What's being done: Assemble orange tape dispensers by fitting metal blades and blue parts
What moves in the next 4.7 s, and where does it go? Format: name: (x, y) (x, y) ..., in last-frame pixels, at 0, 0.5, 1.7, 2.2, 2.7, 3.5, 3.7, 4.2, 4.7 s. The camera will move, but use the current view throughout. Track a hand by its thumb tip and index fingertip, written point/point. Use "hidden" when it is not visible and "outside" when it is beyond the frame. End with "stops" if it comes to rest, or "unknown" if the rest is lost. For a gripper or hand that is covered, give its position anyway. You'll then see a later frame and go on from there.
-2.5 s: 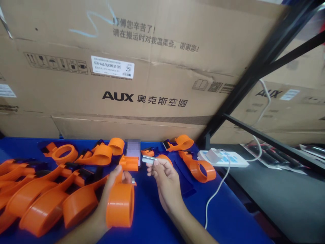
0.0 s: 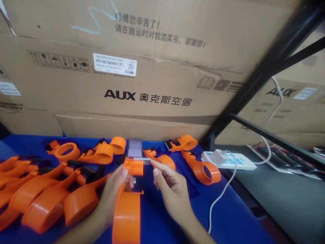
orange tape dispenser: (127, 205) (128, 213) (111, 228) (106, 227) (119, 231) (127, 217) (127, 216) (134, 214) (130, 213)
serrated metal blade: (141, 159) (139, 169) (137, 184) (137, 191) (147, 199) (136, 170) (130, 168) hidden hidden
black plastic clip: hidden (120, 159) (114, 165) (100, 169) (116, 165) (157, 173) (144, 174) (136, 171) (130, 171)
left hand: (129, 168)/(132, 181) (131, 177)/(137, 180) (115, 193)/(133, 189) (114, 197)/(132, 195) (125, 208)/(140, 202) (129, 176)/(132, 183) (130, 176)/(131, 183) (132, 175)/(133, 174) (132, 172)/(129, 177)
right hand: (155, 168)/(151, 161) (153, 167)/(146, 162) (117, 165)/(111, 161) (107, 170)/(99, 172) (119, 169)/(119, 164) (156, 172)/(155, 166) (147, 180)/(141, 171) (144, 176)/(139, 166) (142, 180)/(134, 172)

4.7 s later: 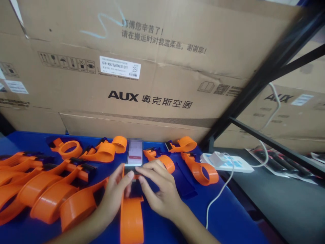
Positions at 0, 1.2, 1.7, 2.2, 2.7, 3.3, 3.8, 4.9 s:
orange tape dispenser: (131, 209) (129, 213) (129, 213) (129, 213) (132, 215) (133, 210) (130, 217) (131, 212)
black plastic clip: (132, 169) (132, 168) (132, 168) (134, 169) (131, 172) (127, 168) (132, 173) (139, 168)
small blue plastic piece: hidden hidden hidden (172, 149) (146, 172) (137, 167) (139, 177) (141, 170)
left hand: (133, 170)/(130, 175) (130, 168)/(128, 179) (131, 168)/(130, 178) (127, 163)/(134, 181) (138, 174)/(138, 178) (135, 170)/(134, 176) (144, 191)/(139, 162) (133, 167)/(138, 161)
right hand: (144, 178)/(136, 170) (167, 158)/(167, 154) (169, 156)/(171, 155) (171, 150)/(171, 145) (147, 175)/(141, 167) (141, 177)/(135, 159) (145, 172)/(141, 156) (151, 164)/(144, 163)

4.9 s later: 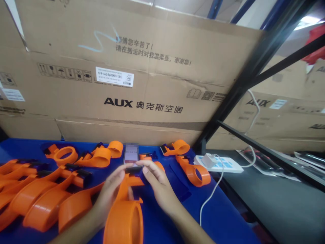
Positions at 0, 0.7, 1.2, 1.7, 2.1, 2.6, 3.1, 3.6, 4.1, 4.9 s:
orange tape dispenser: (124, 213) (103, 211) (125, 196) (121, 202) (130, 204) (139, 221) (136, 213) (135, 214) (134, 214) (134, 216)
black plastic clip: (133, 170) (116, 165) hidden hidden hidden hidden hidden hidden hidden hidden
small blue plastic piece: (135, 173) (123, 169) (126, 161) (122, 166) (118, 170) (129, 199) (125, 179) stops
curved blue plastic guard: (178, 183) (178, 183) (177, 170) (175, 160) (175, 154) (144, 171) (139, 172) stops
orange tape dispenser: (157, 165) (157, 165) (157, 165) (157, 165) (157, 165) (157, 165) (150, 163) (153, 159) (151, 155) (151, 155)
left hand: (127, 170)/(133, 164) (112, 165)/(114, 181) (117, 166)/(118, 158) (122, 168)/(133, 167) (123, 174)/(134, 168) (127, 207)/(133, 178) (130, 188)/(135, 168) (129, 187)/(134, 169) stops
right hand: (144, 166)/(138, 165) (131, 184)/(129, 182) (168, 153)/(168, 149) (173, 164)/(171, 164) (188, 148)/(187, 140) (154, 165)/(148, 159) (148, 164)/(151, 157) (149, 159)/(155, 153) (163, 155)/(161, 150) (163, 166)/(159, 168)

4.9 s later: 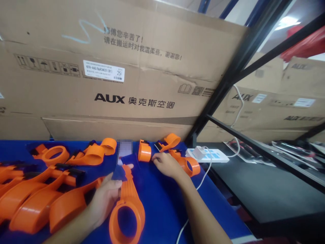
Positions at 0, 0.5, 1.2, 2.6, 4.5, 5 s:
orange tape dispenser: (127, 209) (126, 206) (133, 181) (127, 162) (143, 157) (126, 179)
small blue plastic piece: (119, 174) (118, 175) (114, 168) hidden hidden hidden
curved blue plastic guard: (132, 167) (132, 165) (139, 161) (130, 174) (134, 154) hidden
orange tape dispenser: (71, 207) (71, 207) (71, 207) (71, 207) (71, 207) (85, 192)
left hand: (122, 179)/(128, 164) (121, 182)/(128, 165) (119, 169)/(120, 160) (121, 171)/(113, 160) (114, 218)/(123, 191) unknown
right hand: (157, 160)/(153, 162) (142, 165)/(137, 164) (140, 166)/(135, 151) (135, 181)/(129, 163) (151, 147)/(150, 149) (132, 162)/(135, 182)

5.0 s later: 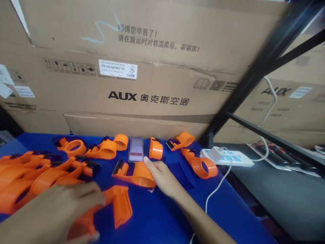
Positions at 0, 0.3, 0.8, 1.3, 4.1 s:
orange tape dispenser: (139, 176) (130, 183) (101, 194) (89, 187) (89, 187)
black plastic clip: (117, 168) hidden hidden hidden (110, 163)
orange tape dispenser: (100, 181) (107, 175) (120, 165) (144, 202) (118, 188)
right hand: (144, 159)/(147, 179) (136, 163)/(126, 178) (112, 203)/(107, 204) (153, 156)/(144, 156) (146, 170)/(145, 172)

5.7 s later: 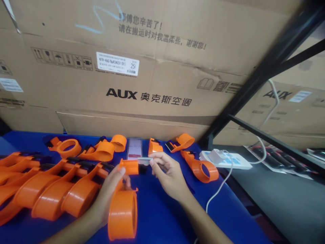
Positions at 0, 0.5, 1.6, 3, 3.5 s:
serrated metal blade: (145, 159) (144, 159) (138, 162) (130, 162) hidden
left hand: (126, 168)/(126, 179) (126, 165)/(126, 177) (130, 169)/(129, 174) (131, 171)/(130, 173) (136, 176)/(136, 175)
right hand: (151, 160)/(149, 157) (148, 160)/(148, 159) (146, 164)/(147, 166) (150, 169)/(145, 164) (142, 177)/(135, 170)

